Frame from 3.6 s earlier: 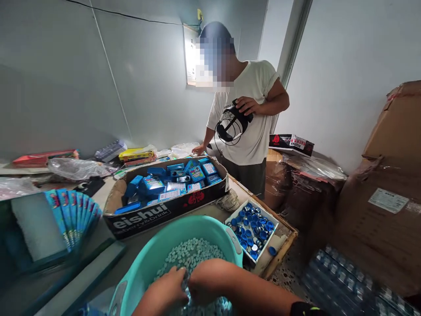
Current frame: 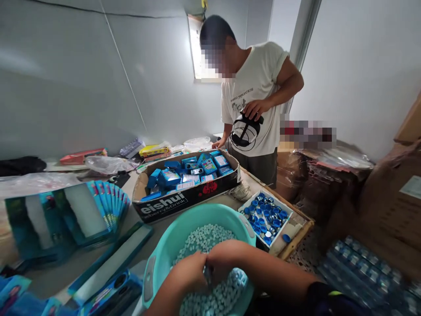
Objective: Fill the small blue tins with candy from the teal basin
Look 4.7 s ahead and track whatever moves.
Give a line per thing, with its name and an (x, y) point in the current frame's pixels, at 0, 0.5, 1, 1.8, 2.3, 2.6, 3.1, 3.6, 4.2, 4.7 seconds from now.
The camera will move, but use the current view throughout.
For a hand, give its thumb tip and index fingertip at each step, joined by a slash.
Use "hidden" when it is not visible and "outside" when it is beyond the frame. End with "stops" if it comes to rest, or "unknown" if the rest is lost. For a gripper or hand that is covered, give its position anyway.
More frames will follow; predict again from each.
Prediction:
left hand: (203, 299)/(209, 270) (203, 302)/(205, 286) (203, 268)/(208, 265) (202, 257)/(204, 252) (198, 255)/(202, 250) (203, 270)/(202, 259) (213, 292)/(213, 272) (217, 304)/(218, 284) (202, 267)/(204, 260) (212, 273)/(209, 243)

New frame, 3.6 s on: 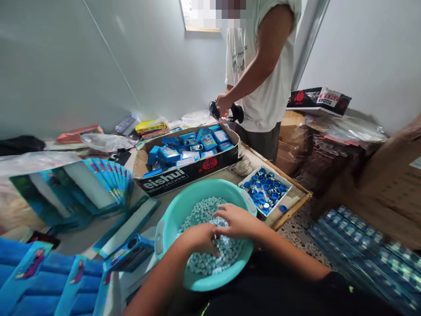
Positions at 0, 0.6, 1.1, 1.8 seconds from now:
left hand: (215, 255)/(216, 242) (202, 229)/(204, 224) (210, 234)/(208, 211) (215, 248)/(215, 226)
right hand: (215, 224)/(213, 213) (215, 225)/(207, 226) (265, 231)/(249, 208) (262, 192)/(240, 191)

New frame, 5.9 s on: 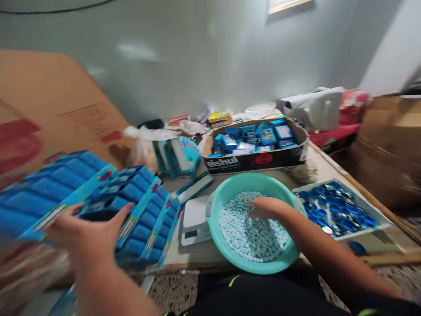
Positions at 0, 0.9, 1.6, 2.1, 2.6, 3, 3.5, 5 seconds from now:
small blue candy tin: (99, 217) (120, 210) (123, 210) (121, 210) (115, 204) stops
left hand: (128, 204)/(83, 204) (139, 210)/(102, 202) (147, 213)/(98, 202) (145, 215)/(94, 204) (241, 209)/(237, 210) (246, 229)/(245, 213) (248, 232)/(247, 218) (249, 228)/(247, 219)
right hand: (252, 216)/(251, 212) (254, 228)/(252, 225) (268, 259)/(256, 240) (269, 256)/(256, 244) (256, 216)/(251, 218) (258, 221)/(251, 223) unknown

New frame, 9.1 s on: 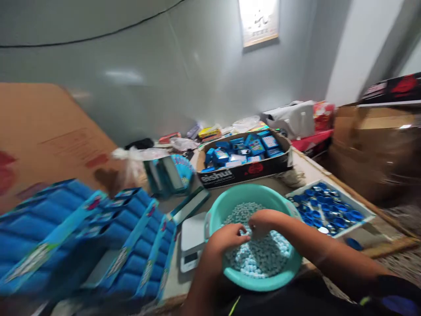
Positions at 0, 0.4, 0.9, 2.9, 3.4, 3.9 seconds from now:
left hand: (249, 241)/(247, 235) (252, 264)/(248, 250) (250, 267)/(247, 260) (252, 252)/(256, 247) (252, 255)/(256, 248) (257, 249)/(257, 243)
right hand: (252, 244)/(258, 240) (267, 250)/(260, 249) (258, 249)/(247, 235) unknown

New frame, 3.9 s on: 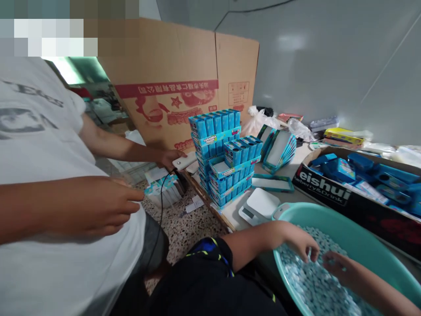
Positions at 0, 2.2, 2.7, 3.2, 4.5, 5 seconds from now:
small blue candy tin: hidden hidden hidden hidden (263, 196) (313, 178)
right hand: (320, 264)/(323, 268) (322, 256)/(322, 251) (305, 264)/(310, 259) (303, 269)/(302, 253) (312, 265)/(309, 262) (291, 266)/(288, 242)

